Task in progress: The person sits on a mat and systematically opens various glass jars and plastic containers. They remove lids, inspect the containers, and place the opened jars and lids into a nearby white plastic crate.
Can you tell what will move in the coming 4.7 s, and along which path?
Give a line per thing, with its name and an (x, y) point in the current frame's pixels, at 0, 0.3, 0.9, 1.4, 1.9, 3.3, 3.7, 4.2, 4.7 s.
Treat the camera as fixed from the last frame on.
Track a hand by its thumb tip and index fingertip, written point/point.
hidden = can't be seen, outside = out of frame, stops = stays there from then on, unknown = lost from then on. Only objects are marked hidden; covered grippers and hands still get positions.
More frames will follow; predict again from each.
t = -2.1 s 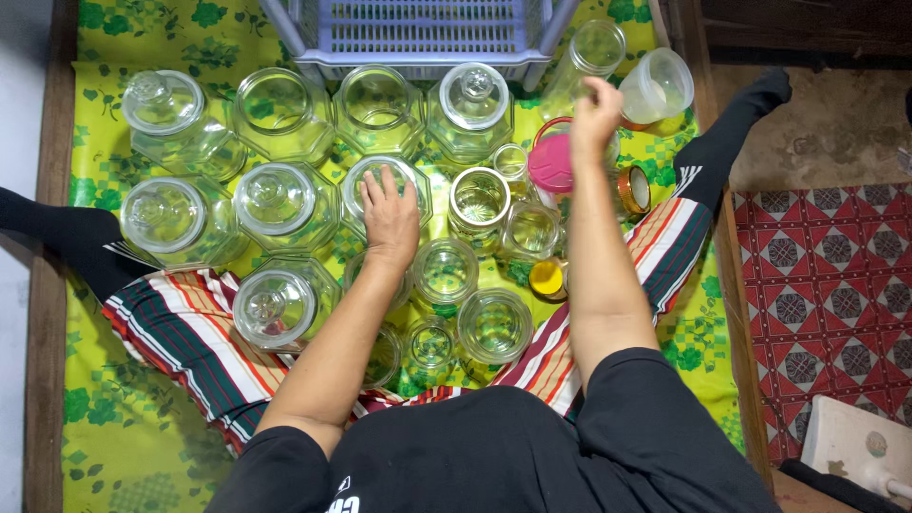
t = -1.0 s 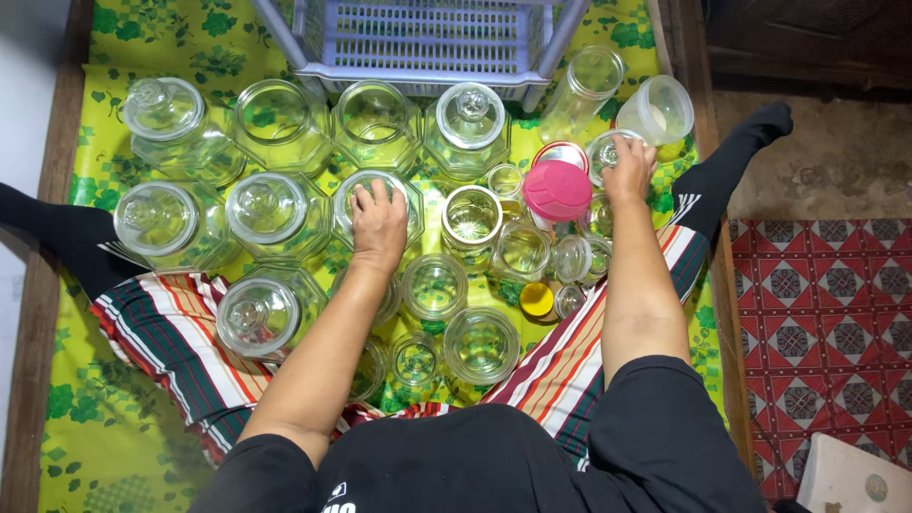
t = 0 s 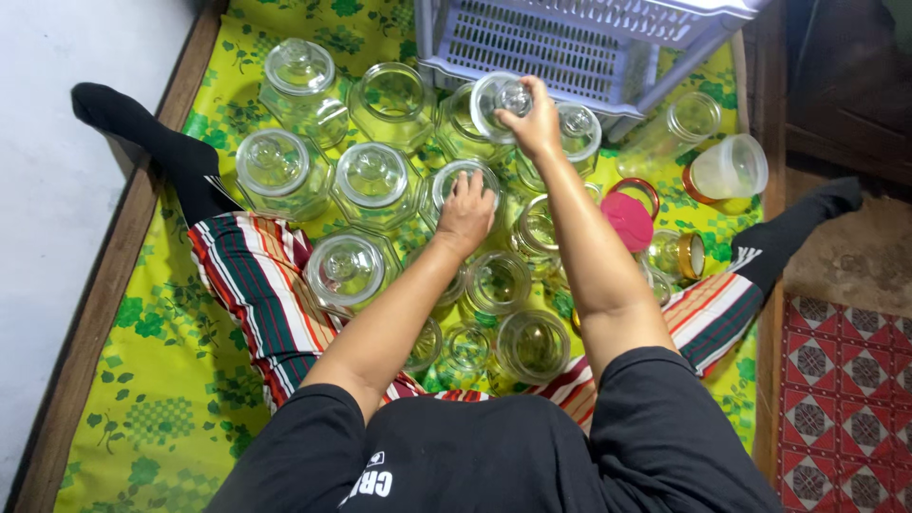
large glass lid with knob: (500, 105) (486, 101) (482, 101) stops
large glass lid with knob: hidden hidden hidden hidden hidden (660, 250) (667, 174) (421, 91) (380, 77)
left hand: (489, 207)/(485, 195) (491, 208)/(485, 195) (493, 208)/(486, 192) (496, 215)/(497, 179) (493, 214)/(492, 178) (487, 219)/(487, 182) (486, 219)/(486, 184) (427, 193)/(422, 174) (394, 194)/(386, 174)
right hand: (498, 113)/(521, 81) (482, 111)/(506, 78) (474, 109)/(498, 72) (588, 137)/(594, 113) (629, 248)/(627, 233) (651, 255)/(676, 231) (662, 180)/(697, 164) (416, 104)/(421, 68) (381, 93)/(369, 61)

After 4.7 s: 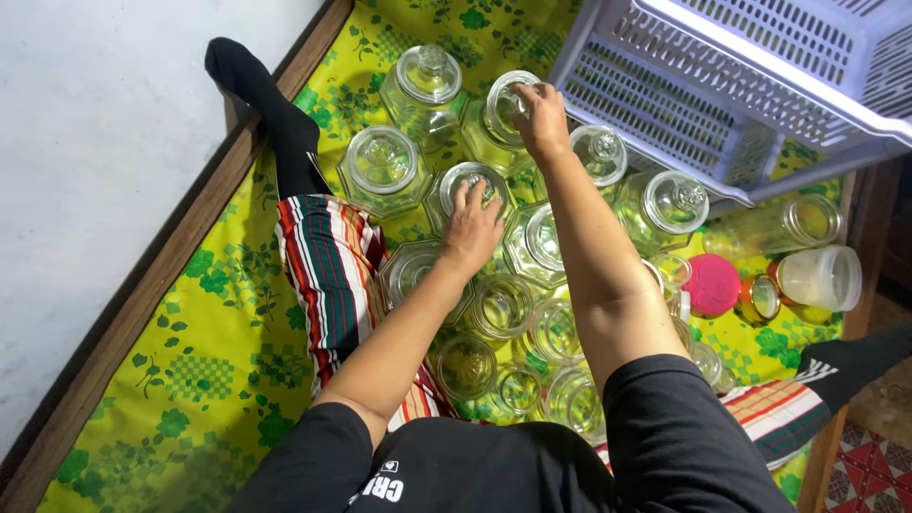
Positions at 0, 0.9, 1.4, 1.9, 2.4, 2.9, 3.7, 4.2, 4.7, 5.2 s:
medium glass lid with knob: hidden hidden (724, 376) (724, 376) (711, 365) (735, 368) (589, 396) (582, 399) (577, 394) (577, 394)
medium glass lid with knob: (707, 381) (707, 381) (707, 381) (707, 381) (707, 381) (707, 381) (707, 381) (707, 381) (711, 381) (763, 370)
left hand: (500, 224)/(499, 203) (496, 226)/(490, 210) (518, 315)/(521, 296) (511, 337)/(511, 324) (511, 337)/(506, 323) (514, 323)/(520, 309) (578, 394)/(581, 370) (576, 405)/(584, 379) stops
right hand: (514, 122)/(514, 89) (546, 156)/(557, 123) (675, 331)/(681, 320) (723, 390)/(743, 377) (682, 379)/(702, 344) (721, 370)/(759, 362) (587, 427)/(614, 399) (582, 437)/(606, 402) (699, 385)/(721, 365) (766, 370)/(790, 369)

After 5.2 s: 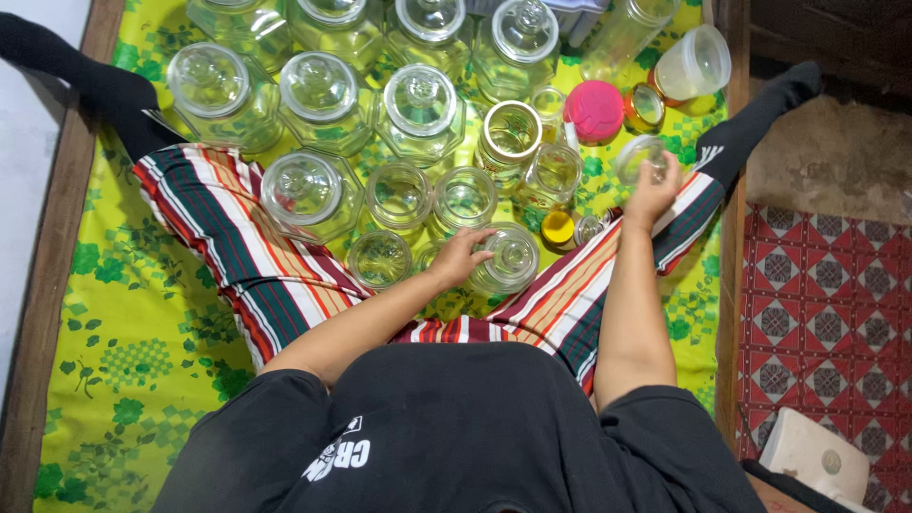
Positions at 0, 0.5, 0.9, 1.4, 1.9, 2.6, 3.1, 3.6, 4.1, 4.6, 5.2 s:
medium glass lid with knob: (507, 254) (507, 254) (507, 254) (507, 254) (507, 254) (507, 249) (471, 181) (472, 189) stops
medium glass lid with knob: (643, 162) (474, 172) (461, 187) (463, 185) (470, 184) (535, 176) (534, 212) (508, 256) (514, 257) (504, 255) (504, 255)
small glass lid: (590, 231) (590, 231) (590, 231) (590, 231) (590, 231) (590, 231) (590, 231) (590, 231) (590, 231) (587, 228) (552, 184)
left hand: (493, 256)/(495, 231) (438, 209)/(437, 178) (443, 213)/(440, 177) (455, 210)/(440, 174) (457, 208)/(445, 176) (514, 269)/(517, 231) (488, 197)/(471, 160) (485, 204)/(474, 164) (519, 279)/(525, 229) (511, 280)/(518, 232) (439, 240)/(433, 231)
right hand: (644, 161)/(663, 151) (477, 182)/(479, 157) (463, 196)/(459, 170) (468, 197)/(454, 172) (467, 205)/(478, 160) (569, 172)/(542, 162) (539, 207)/(548, 189) (495, 274)/(511, 242) (506, 281)/(520, 233) (589, 232)/(590, 218) (551, 200)/(564, 160)

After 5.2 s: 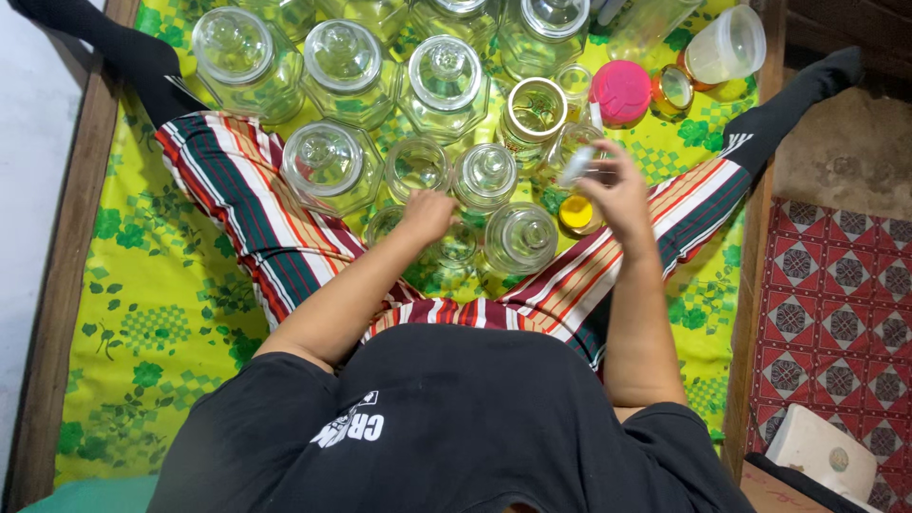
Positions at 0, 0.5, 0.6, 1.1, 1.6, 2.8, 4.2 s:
small glass lid: (579, 167) (458, 247) stops
left hand: (460, 222)/(454, 212) (443, 229)/(455, 223) (444, 230)/(453, 226) (455, 242)/(454, 228) (454, 238)/(453, 227) (393, 152)/(402, 143) (398, 179)/(392, 145)
right hand: (579, 182)/(594, 142) (472, 260)/(450, 237) (470, 264)/(450, 243) (571, 129)/(570, 122) (582, 131)/(598, 131) (420, 177)/(423, 121) (419, 178)/(423, 126)

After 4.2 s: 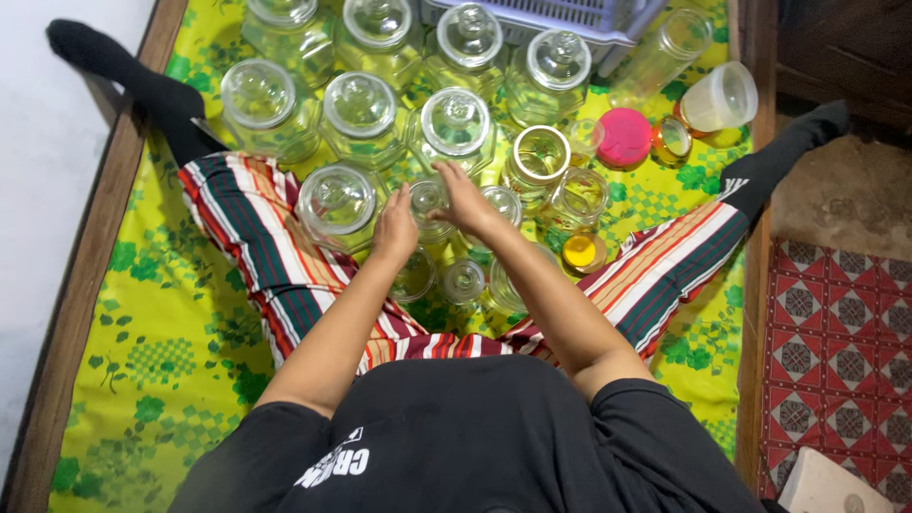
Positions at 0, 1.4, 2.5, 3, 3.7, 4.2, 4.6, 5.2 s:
gold-rimmed lid: hidden (683, 164) (580, 185) (585, 192) (583, 193) (589, 203) stops
left hand: (409, 213)/(405, 181) (505, 238)/(512, 219) (488, 268)/(495, 257) (526, 283)/(534, 254) (537, 296)/(546, 270) stops
right hand: (430, 212)/(435, 164) (688, 169)/(719, 174) (593, 185)/(610, 169) (606, 186)/(609, 177) (546, 201)/(581, 162) (601, 176)/(622, 156) (588, 235)/(592, 219) (600, 191)/(624, 166)

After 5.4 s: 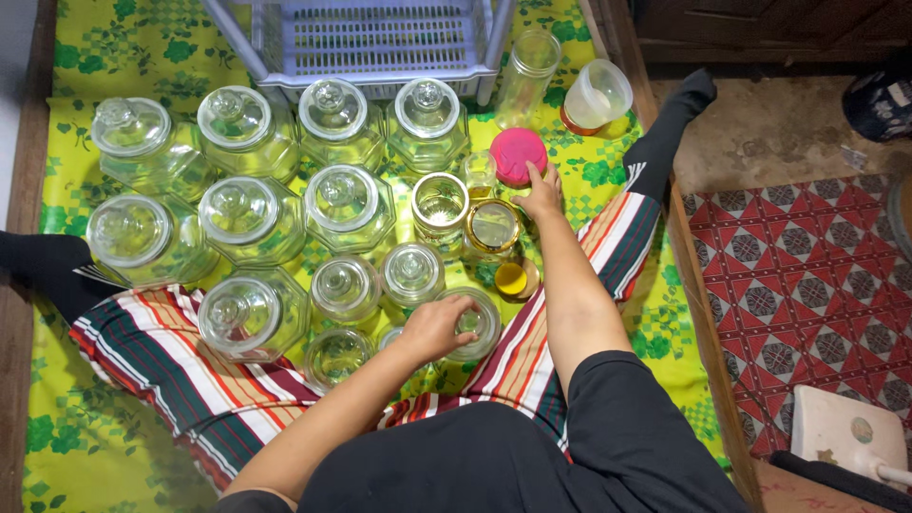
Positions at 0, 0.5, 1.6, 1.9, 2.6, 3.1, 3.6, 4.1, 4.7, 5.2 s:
pink plastic lid: (519, 155) (520, 157) (577, 200) stops
red-rimmed clear lid: hidden hidden (524, 157) (525, 160) (542, 151) (447, 193) (443, 201) (440, 209) stops
translucent plastic container: (597, 95) (597, 95) (597, 95) (597, 95) (597, 95) (597, 95) (597, 95) (597, 95) (603, 99) (558, 137)
left hand: (475, 339)/(474, 309) (474, 345)/(477, 315) (476, 345)/(478, 311) (476, 346)/(478, 313) (474, 345)/(476, 313) (447, 292)/(445, 277) (421, 275)/(421, 265) (439, 259)/(438, 236) (455, 250)/(441, 216) (456, 255)/(439, 219)
right hand: (511, 201)/(528, 160) (503, 191)/(515, 152) (504, 187)/(517, 146) (506, 189)/(511, 153) (573, 148)/(555, 134) (435, 224)/(430, 187) (433, 239)/(423, 205) (465, 194)/(470, 177) (577, 145)/(588, 119) (538, 186)/(540, 164)

